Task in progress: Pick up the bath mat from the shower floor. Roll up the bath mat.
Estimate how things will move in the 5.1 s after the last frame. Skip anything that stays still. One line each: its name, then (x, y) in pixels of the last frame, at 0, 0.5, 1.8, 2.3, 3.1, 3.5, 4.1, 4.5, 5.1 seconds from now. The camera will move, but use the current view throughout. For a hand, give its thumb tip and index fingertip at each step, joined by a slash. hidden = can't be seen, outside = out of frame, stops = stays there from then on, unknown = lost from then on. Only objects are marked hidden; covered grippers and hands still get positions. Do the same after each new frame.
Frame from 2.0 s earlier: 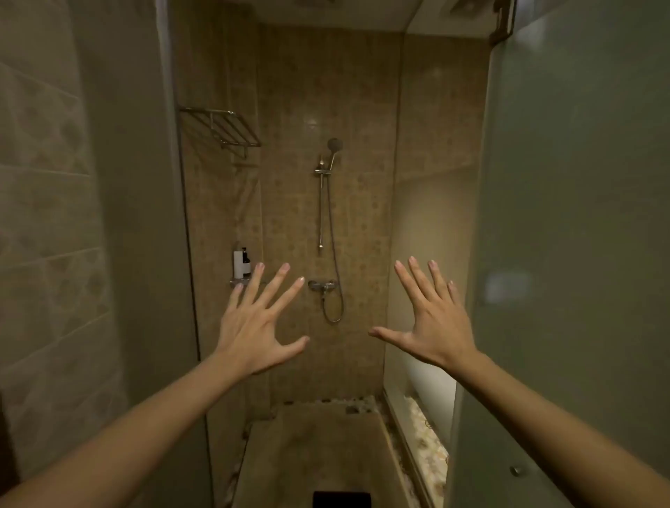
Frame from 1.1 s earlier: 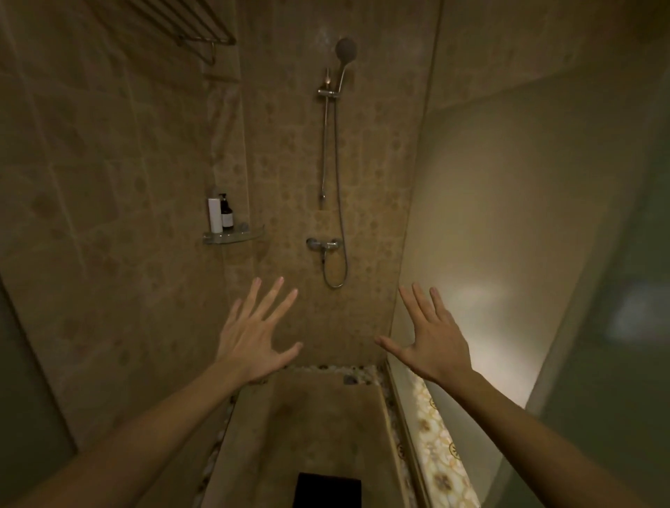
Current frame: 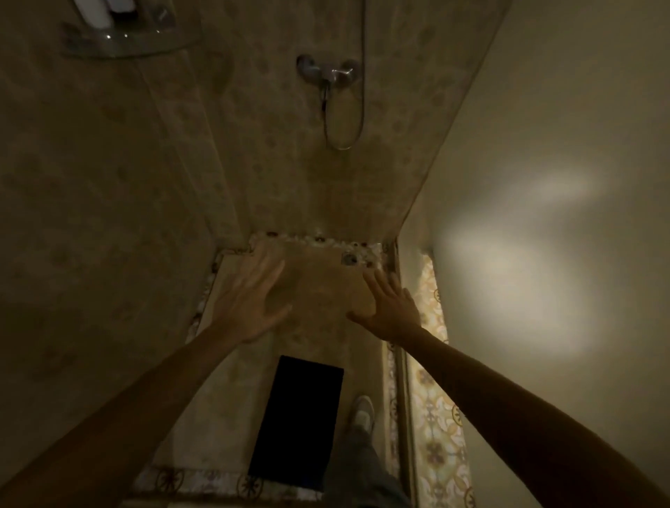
black rubber bath mat: (299, 419) (299, 419) (299, 419) (299, 419) (299, 419) (307, 395) (307, 402) (304, 415) (303, 418)
left hand: (292, 307)/(281, 260) (339, 235)/(321, 206) (275, 285)/(244, 307) (300, 308)/(288, 346) (327, 360)/(318, 380) (323, 364)/(321, 373) (321, 367)/(313, 374) (319, 373)/(312, 376) (318, 375)/(311, 379)
right hand: (347, 311)/(368, 269) (394, 247)/(401, 222) (269, 251)/(234, 249) (287, 281)/(259, 306) (300, 351)/(299, 370) (302, 361)/(302, 368) (302, 364)/(305, 370) (302, 368)/(307, 375) (303, 371)/(303, 380)

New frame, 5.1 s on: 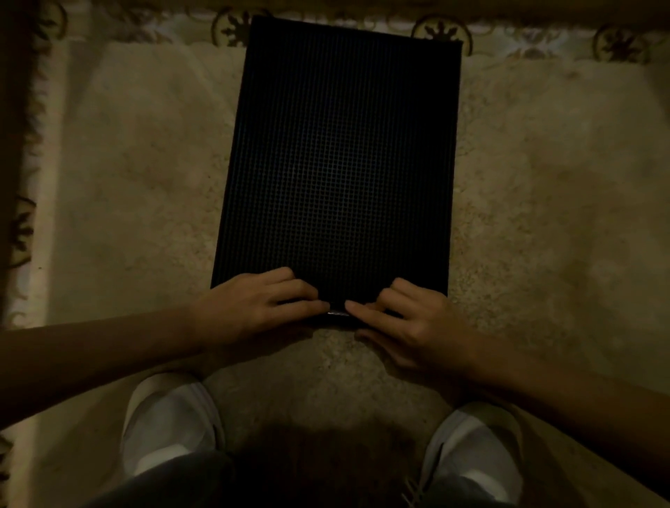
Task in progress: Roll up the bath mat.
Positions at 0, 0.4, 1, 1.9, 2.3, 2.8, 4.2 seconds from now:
black rubber bath mat: (341, 168) (343, 166) (343, 161) (341, 160) (343, 157) (342, 153) (346, 134)
left hand: (302, 314)/(328, 296) (310, 316)/(326, 295) (313, 298)/(331, 274) (313, 284)/(321, 261) (317, 269)/(316, 246) (314, 271)/(294, 243) (327, 208)/(297, 187)
right hand: (362, 322)/(353, 293) (364, 322)/(361, 299) (369, 297)/(365, 282) (368, 289)/(370, 269) (377, 278)/(381, 251) (360, 276)/(380, 246) (370, 198)/(389, 194)

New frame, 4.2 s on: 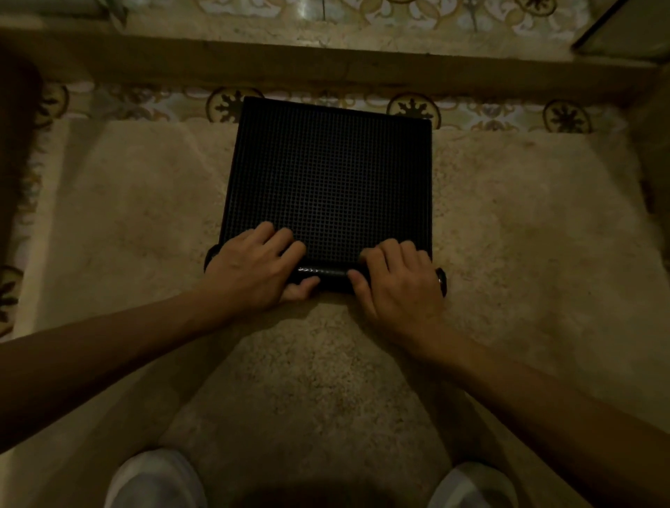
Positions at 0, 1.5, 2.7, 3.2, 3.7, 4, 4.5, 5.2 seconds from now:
black rubber bath mat: (331, 197) (334, 176) (339, 150) (341, 140) (344, 130) (344, 122) (339, 109) (341, 130)
left hand: (315, 272)/(286, 251) (318, 195)/(298, 190) (323, 138)/(303, 143) (323, 112)/(303, 117) (331, 106)/(307, 103) (334, 105)/(308, 92) (345, 121)/(312, 97) (307, 155)/(318, 102)
right hand: (355, 263)/(373, 256) (372, 178)/(380, 199) (364, 151)/(378, 156) (370, 119)/(381, 127) (373, 113)/(386, 122) (372, 89)/(383, 104) (348, 80)/(370, 101) (365, 165)/(374, 114)

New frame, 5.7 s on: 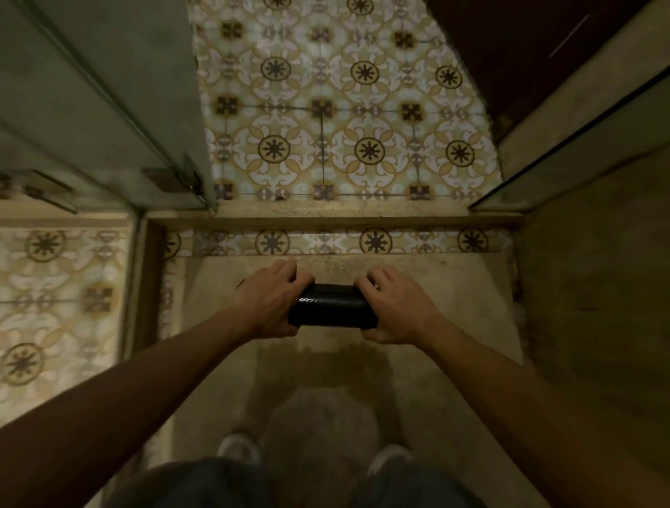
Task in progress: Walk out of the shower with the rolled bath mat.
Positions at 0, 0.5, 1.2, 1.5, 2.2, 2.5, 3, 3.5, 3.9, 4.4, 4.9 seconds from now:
black rubber bath mat: (329, 305) outside hidden hidden hidden outside outside outside outside outside outside
left hand: (295, 329)/(307, 284) outside/(323, 422) unknown
right hand: (362, 336)/(360, 288) outside/(520, 475) unknown

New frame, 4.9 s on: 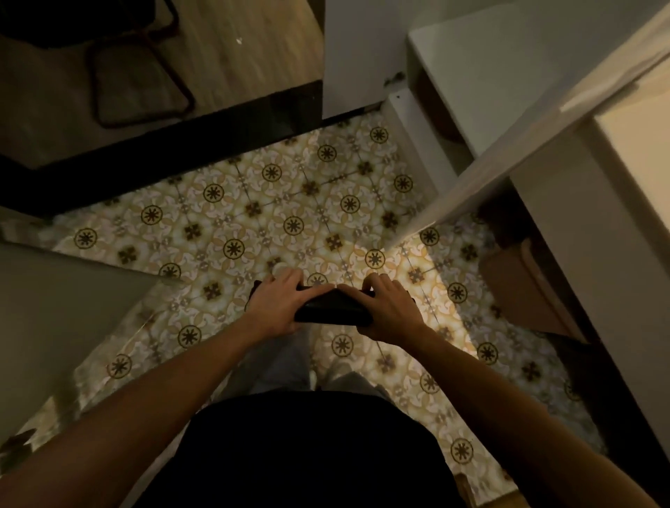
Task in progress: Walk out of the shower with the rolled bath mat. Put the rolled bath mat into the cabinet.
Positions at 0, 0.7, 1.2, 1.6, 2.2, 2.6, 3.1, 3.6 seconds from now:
black rubber bath mat: (332, 307) (339, 137) (380, 120) (377, 140) (393, 131) (408, 121) (410, 117) (415, 116)
left hand: (308, 320)/(332, 277) (316, 138)/(346, 117) (362, 116)/(385, 110) (367, 134)/(384, 132) (379, 130)/(399, 123) (394, 116)/(412, 110) (398, 110)/(416, 105) (402, 109)/(417, 103)
right hand: (359, 331)/(344, 284) (353, 160)/(356, 128) (384, 136)/(396, 119) (376, 155)/(388, 140) (393, 144)/(405, 133) (407, 135)/(419, 123) (408, 126)/(420, 120) (413, 132)/(425, 120)

